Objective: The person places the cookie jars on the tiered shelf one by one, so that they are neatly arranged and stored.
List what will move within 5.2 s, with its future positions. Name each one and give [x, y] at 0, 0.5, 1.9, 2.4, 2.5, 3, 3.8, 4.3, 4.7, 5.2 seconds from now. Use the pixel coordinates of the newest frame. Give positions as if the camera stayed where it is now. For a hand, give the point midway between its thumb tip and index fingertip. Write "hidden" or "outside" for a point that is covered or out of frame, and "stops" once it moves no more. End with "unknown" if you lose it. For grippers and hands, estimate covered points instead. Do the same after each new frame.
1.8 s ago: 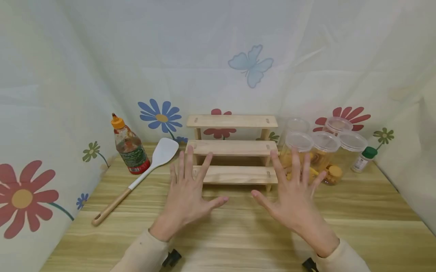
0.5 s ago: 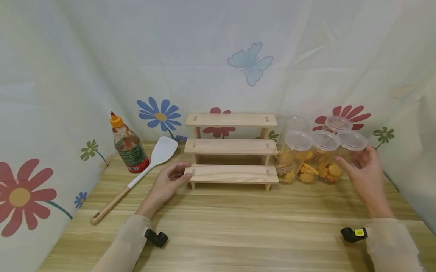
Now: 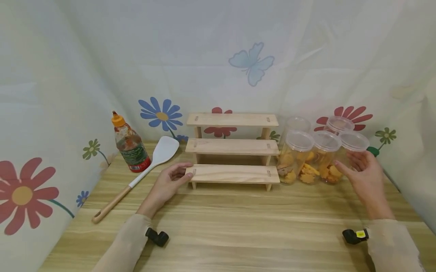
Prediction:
tall clear cookie jar: [343, 157] [353, 152] [280, 94] [215, 96] [210, 97] [205, 95] stops
right hand: [334, 153] [345, 151] [271, 87] [211, 88] [205, 89] [202, 93] [211, 100] [260, 107] [313, 122] [327, 142]

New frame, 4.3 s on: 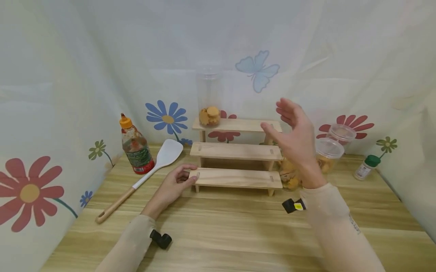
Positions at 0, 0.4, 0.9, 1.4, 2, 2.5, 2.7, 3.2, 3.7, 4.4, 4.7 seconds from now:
tall clear cookie jar: [325, 158] [325, 158] [325, 158] [321, 164] [320, 163] [337, 154] [346, 150] [368, 134] [315, 102] [252, 101] [245, 100]
right hand: [265, 113] [317, 128] [329, 148] [317, 158] [312, 163] [329, 155] [336, 153] [352, 131] [304, 99] [244, 95] [240, 95]

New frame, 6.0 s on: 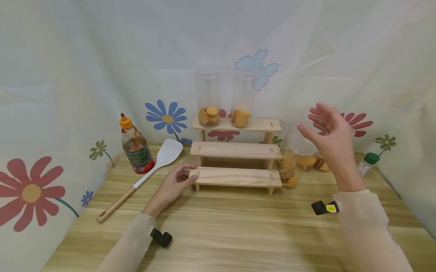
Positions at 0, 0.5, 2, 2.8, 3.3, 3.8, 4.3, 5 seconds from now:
tall clear cookie jar: [296, 162] [296, 162] [297, 161] [309, 142] [289, 106] [272, 101] stops
right hand: [300, 115] [306, 143] [289, 161] [299, 141] [282, 103] [267, 95] [266, 98] [280, 95]

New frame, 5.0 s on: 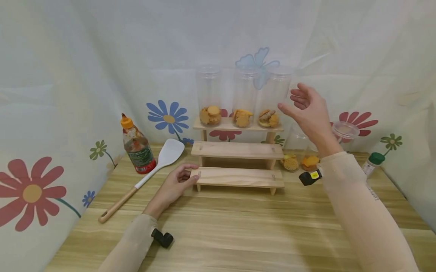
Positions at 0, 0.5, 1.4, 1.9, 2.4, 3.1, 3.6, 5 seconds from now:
tall clear jar with brown and yellow cookies: [341, 138] [341, 138] [341, 138] [341, 138] [336, 146] [337, 145] [354, 136] [252, 131]
right hand: [282, 94] [314, 106] [353, 125] [342, 136] [334, 140] [333, 142] [345, 131] [246, 129]

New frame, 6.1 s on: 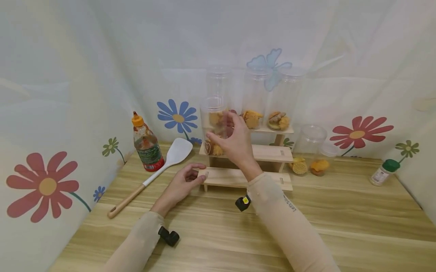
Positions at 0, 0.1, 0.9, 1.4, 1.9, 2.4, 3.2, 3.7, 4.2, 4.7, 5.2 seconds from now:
small clear cookie jar: [324, 159] [324, 159] [324, 159] [324, 159] [324, 159] [324, 159] [325, 159] [325, 159] [334, 152] [346, 138] [338, 134]
right hand: [211, 124] [211, 125] [213, 126] [248, 128] [306, 124] [340, 129] [321, 150] [319, 152] [328, 146] [339, 133] [330, 130]

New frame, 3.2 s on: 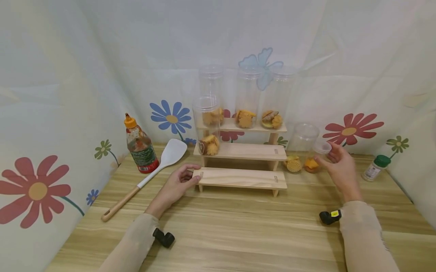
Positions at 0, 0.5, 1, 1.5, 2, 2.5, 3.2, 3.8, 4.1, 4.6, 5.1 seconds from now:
small clear cookie jar: [317, 156] [317, 157] [326, 149] [336, 136] [328, 132] [290, 139] [246, 137] [243, 135] stops
right hand: [314, 148] [313, 150] [321, 143] [331, 131] [322, 128] [284, 134] [243, 132] [240, 131] [241, 132] [242, 133] [277, 127]

